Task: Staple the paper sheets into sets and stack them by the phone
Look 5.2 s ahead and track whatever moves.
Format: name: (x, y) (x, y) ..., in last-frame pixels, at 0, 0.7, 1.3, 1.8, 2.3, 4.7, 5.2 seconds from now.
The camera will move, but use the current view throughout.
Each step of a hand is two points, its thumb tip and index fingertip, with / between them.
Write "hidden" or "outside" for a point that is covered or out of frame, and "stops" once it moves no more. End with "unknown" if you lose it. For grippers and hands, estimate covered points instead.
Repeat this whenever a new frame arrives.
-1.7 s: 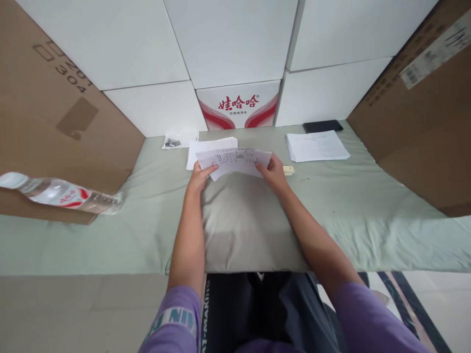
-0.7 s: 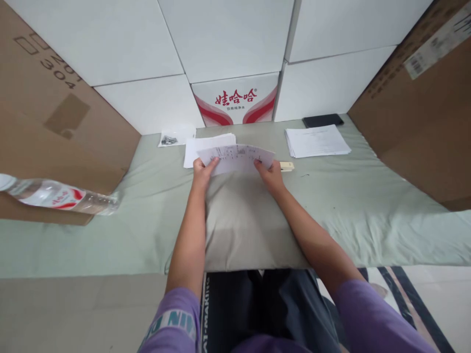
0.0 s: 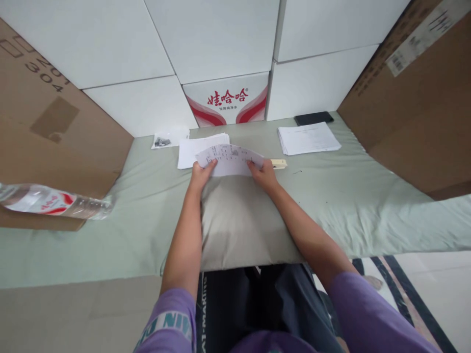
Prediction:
set of printed paper sheets: (230, 160) (236, 181) (238, 182) (239, 182) hidden (244, 188) (244, 188)
left hand: (218, 160)/(215, 156) (218, 179)/(218, 180) (218, 181)/(219, 174) (219, 180)/(218, 175) unknown
right hand: (246, 161)/(246, 167) (282, 151)/(277, 151) (279, 151)/(275, 150) (271, 148)/(266, 148) (266, 148)/(263, 149) (270, 144)/(267, 145) (270, 146)/(267, 146)

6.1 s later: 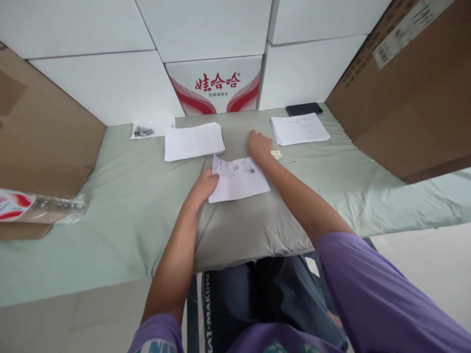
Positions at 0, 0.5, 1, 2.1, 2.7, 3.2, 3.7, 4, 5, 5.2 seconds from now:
set of printed paper sheets: (238, 179) (237, 180) (237, 179) hidden (210, 177) stops
cream stapler: (272, 154) (261, 156) (271, 155) (264, 153) (237, 166) (241, 163) (253, 163) (260, 159) (261, 158) (266, 158)
right hand: (257, 139)/(252, 138) (257, 141)/(254, 138) (255, 139)/(251, 137) (265, 157)/(263, 154) (235, 171)/(238, 172) (243, 158)/(243, 160) (262, 146)/(251, 146) (275, 143)/(259, 140) (282, 134)/(270, 145) (283, 135)/(272, 146)

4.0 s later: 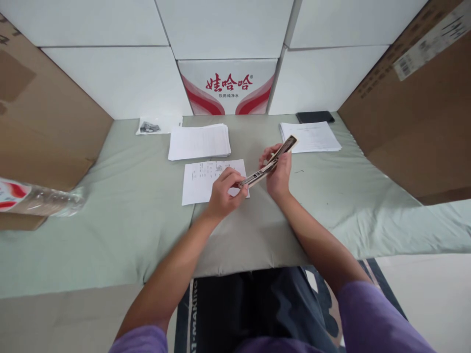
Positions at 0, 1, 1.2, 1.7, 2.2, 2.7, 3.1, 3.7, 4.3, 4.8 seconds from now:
cream stapler: (268, 166) (269, 165) (273, 164) (276, 162) (283, 150) (263, 150) (279, 152) (276, 160) stops
left hand: (247, 185)/(247, 185) (251, 190)/(252, 187) (235, 174)/(235, 172) (167, 133)/(165, 131) (170, 132)/(166, 130) (255, 149)/(251, 139) (257, 162)/(264, 160) (258, 164)/(262, 166) (258, 161)/(261, 163) (156, 126)/(139, 126)
right hand: (286, 151)/(267, 146) (293, 142)/(279, 152) (293, 142)/(280, 152) (283, 141)/(282, 148) (285, 148)/(287, 150) (263, 156)/(269, 155) (291, 143)/(293, 149) unknown

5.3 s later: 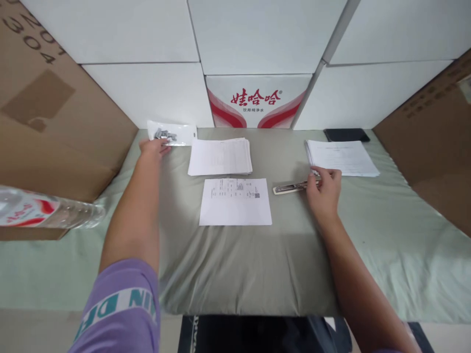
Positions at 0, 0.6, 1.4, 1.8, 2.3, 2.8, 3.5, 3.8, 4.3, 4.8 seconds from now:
cream stapler: (298, 186) (316, 194) stops
clear plastic bag of staples: (208, 153) (261, 186) (288, 200) (288, 203) (285, 204) (281, 203) (274, 201) (269, 198) (264, 199) (263, 197)
right hand: (310, 175)/(310, 167) (288, 181)/(283, 196) (307, 200)/(299, 212) (300, 206)/(303, 219) (294, 209)/(299, 222) (297, 205)/(299, 221) (294, 210)/(295, 218) (286, 210)/(287, 217) (284, 211)/(293, 219) (278, 207)/(282, 217)

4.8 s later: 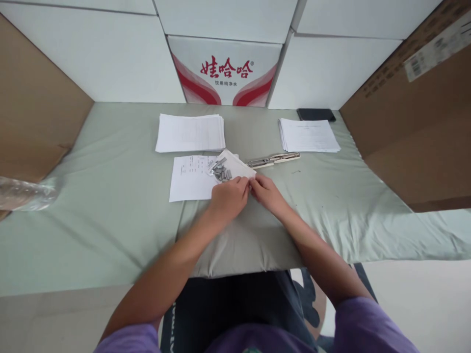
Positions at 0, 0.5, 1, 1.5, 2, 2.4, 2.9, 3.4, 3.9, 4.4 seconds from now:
clear plastic bag of staples: (232, 168) (229, 171) (233, 170) (246, 171) (244, 171) (245, 168) (235, 161) (238, 166) stops
left hand: (246, 185)/(245, 188) (240, 183)/(238, 186) (248, 188)/(246, 191) (216, 158)/(214, 154) (224, 162)/(219, 155) (225, 161)/(219, 155) (212, 154)/(206, 150) (218, 154)/(211, 153) (220, 157)/(215, 159) (222, 158)/(215, 160)
right hand: (248, 178)/(252, 188) (249, 184)/(256, 192) (249, 187)/(254, 193) (250, 175)/(256, 186) (253, 175)/(255, 179) (260, 168)/(272, 168) (248, 178)/(239, 180) (242, 185)/(243, 182) (248, 180)/(249, 176) (248, 175)/(248, 172)

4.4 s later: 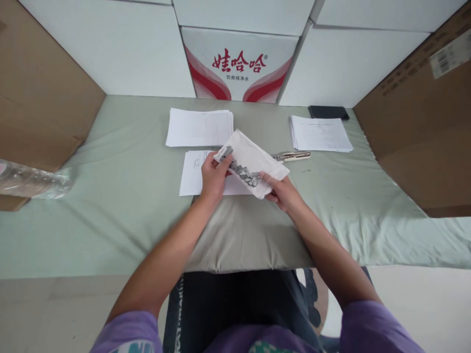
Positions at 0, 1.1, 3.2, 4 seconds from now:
clear plastic bag of staples: (250, 165) (250, 164) (207, 138) hidden
strip of staples: hidden hidden (274, 168) (252, 183)
left hand: (233, 155)/(225, 156) (232, 154)/(224, 156) (190, 142)/(188, 136) unknown
right hand: (259, 172)/(257, 170) (263, 175)/(265, 174) (276, 162)/(271, 169) (254, 188)/(251, 182)

